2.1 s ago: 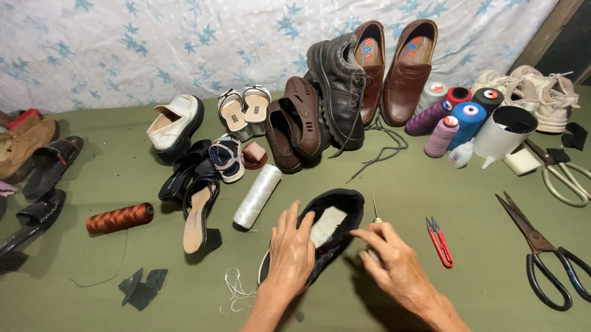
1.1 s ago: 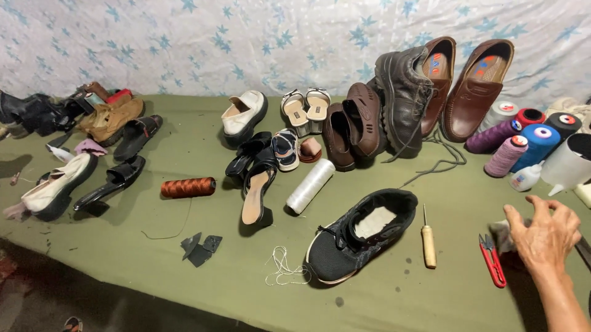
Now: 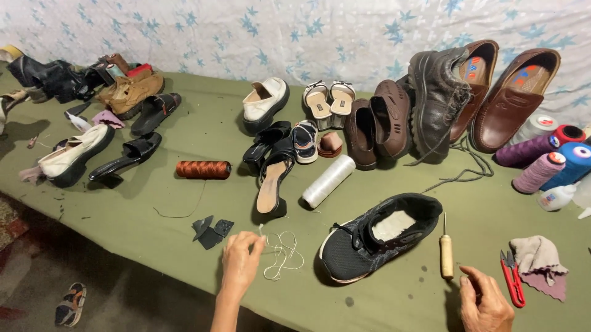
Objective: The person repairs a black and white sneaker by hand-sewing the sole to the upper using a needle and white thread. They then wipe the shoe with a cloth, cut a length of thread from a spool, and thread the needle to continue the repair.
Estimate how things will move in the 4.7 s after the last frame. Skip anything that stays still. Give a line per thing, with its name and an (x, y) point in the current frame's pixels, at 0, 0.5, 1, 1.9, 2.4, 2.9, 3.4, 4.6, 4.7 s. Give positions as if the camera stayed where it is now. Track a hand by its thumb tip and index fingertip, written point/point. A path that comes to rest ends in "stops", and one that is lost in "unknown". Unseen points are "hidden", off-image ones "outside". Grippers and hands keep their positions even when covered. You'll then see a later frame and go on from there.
white thread spool: (329, 182) (329, 182) (329, 182) (329, 182) (329, 182) (326, 183) (326, 180) (357, 248) (360, 254)
tangled white thread scrap: (281, 254) (280, 242) (323, 285) (220, 136) (226, 149) stops
left hand: (263, 238)/(263, 246) (278, 236)/(275, 247) (319, 269)/(327, 275) (222, 134)/(213, 128) (277, 128)/(279, 135) (318, 169)/(315, 165) (333, 166)/(334, 172) (356, 232)/(356, 227) (355, 239)/(359, 238)
right hand: (467, 279)/(464, 268) (469, 278)/(459, 266) (328, 274)/(329, 278) (376, 263)/(364, 253) (376, 266)/(367, 254) (398, 269)/(383, 254) (412, 269)/(398, 253) (394, 285)/(392, 301) (408, 282)/(403, 298)

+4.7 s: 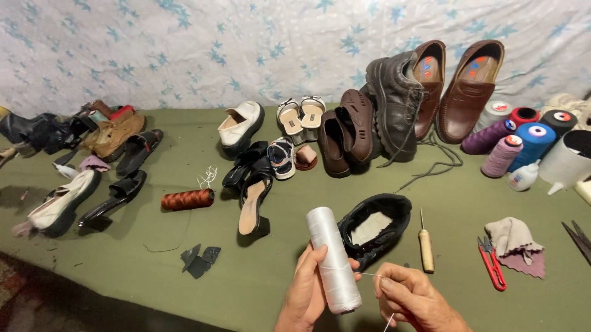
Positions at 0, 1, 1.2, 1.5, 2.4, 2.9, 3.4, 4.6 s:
white thread spool: (333, 260) (341, 278) (344, 275) (354, 277) (367, 279) (358, 280) (357, 276) (384, 283)
red thread snips: (491, 264) (491, 264) (491, 264) (491, 264) (491, 264) (485, 254) (520, 284) (405, 313)
length of white thread: (369, 274) (432, 262) (442, 269) (454, 275) (438, 275) stops
left hand: (327, 246)/(333, 244) (326, 269)/(354, 255) (335, 260)/(354, 264) (349, 269)/(361, 265) (369, 258)/(376, 267) (361, 262)/(369, 266) (347, 252)/(375, 264) (372, 269)/(412, 274)
right hand: (381, 281)/(380, 297) (505, 269)/(499, 289) (531, 285)/(520, 299) (545, 285)/(534, 299) (547, 281)/(549, 270) (487, 266)/(504, 273) (517, 293)/(494, 277) (415, 318)/(385, 311)

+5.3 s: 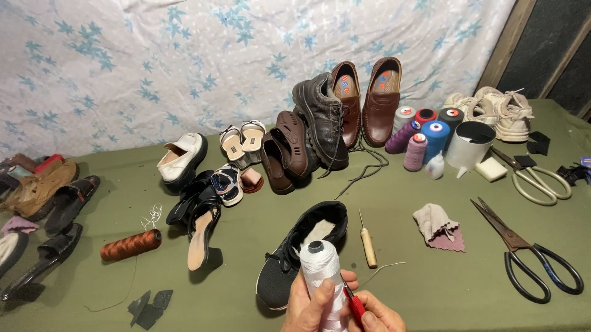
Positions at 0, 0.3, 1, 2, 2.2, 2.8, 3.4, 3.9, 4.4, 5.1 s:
white thread spool: (324, 281) (323, 280) (320, 276) (315, 277) (309, 275) (307, 279) (308, 280) (309, 281) (309, 279) (313, 290)
red thread snips: hidden hidden (349, 302) (346, 303) (339, 312) (341, 311) (341, 308) (341, 308) (341, 307) (411, 246)
left hand: (330, 281)/(339, 267) (331, 279)/(336, 261) (334, 277)/(325, 256) (330, 275)/(321, 258) (322, 279)/(316, 262) (322, 283)/(326, 281) (325, 284)/(316, 270) (328, 283)/(313, 263) (328, 282)/(315, 263) (310, 278)/(319, 272)

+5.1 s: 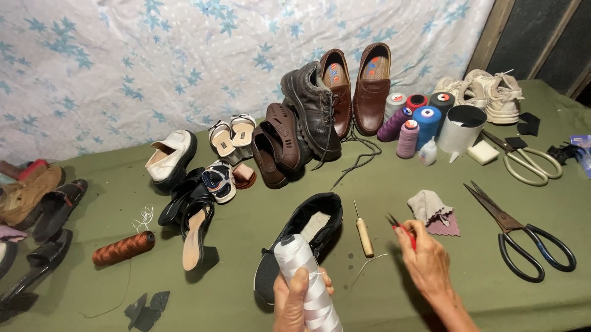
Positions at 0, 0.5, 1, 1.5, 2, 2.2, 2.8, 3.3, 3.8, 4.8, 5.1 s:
white thread spool: (307, 282) (321, 280) (290, 279) (244, 207) (249, 209) (248, 214) (239, 222) stops
red thread snips: (404, 232) (429, 238) stops
length of white thread: (366, 263) (366, 263) (345, 260) (349, 258) (350, 252) (348, 254) outside outside outside outside outside
left hand: (304, 270)/(313, 263) (314, 256)/(327, 255) (280, 255)/(301, 256) (256, 212)/(237, 209) (258, 211)/(235, 194) (255, 224)/(233, 207) (265, 268)/(249, 256) outside/(380, 316) (356, 325)/(361, 331) outside outside
right hand: (399, 233)/(404, 234) (359, 254)/(357, 243) (359, 233)/(362, 238) (400, 229)/(398, 231) (392, 234)/(393, 237) (400, 237)/(400, 241) (492, 273)/(487, 275) outside (361, 314)/(366, 324) outside outside

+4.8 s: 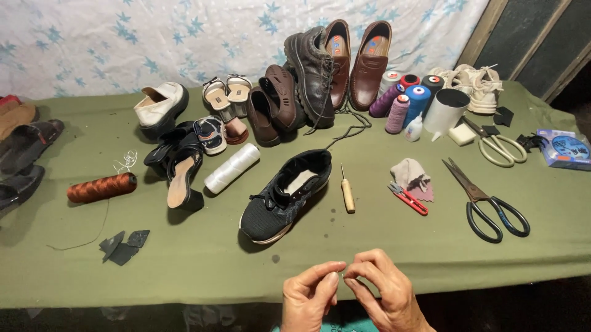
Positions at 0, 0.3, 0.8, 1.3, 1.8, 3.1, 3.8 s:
length of white thread: (344, 272) (344, 265) (347, 209) (341, 215) (350, 226) (346, 224) (351, 214)
left hand: (336, 275)/(345, 267) (341, 268)/(344, 268) (342, 209)/(348, 215) (336, 209)/(340, 215) (345, 224)/(349, 232) (339, 223)/(342, 223) (338, 228)/(343, 236)
right hand: (351, 278)/(350, 273) (351, 262)/(349, 260) (349, 212)/(343, 197) (349, 216)/(353, 215) (358, 216)/(354, 214) (357, 221)/(356, 224) (369, 202)/(367, 206)

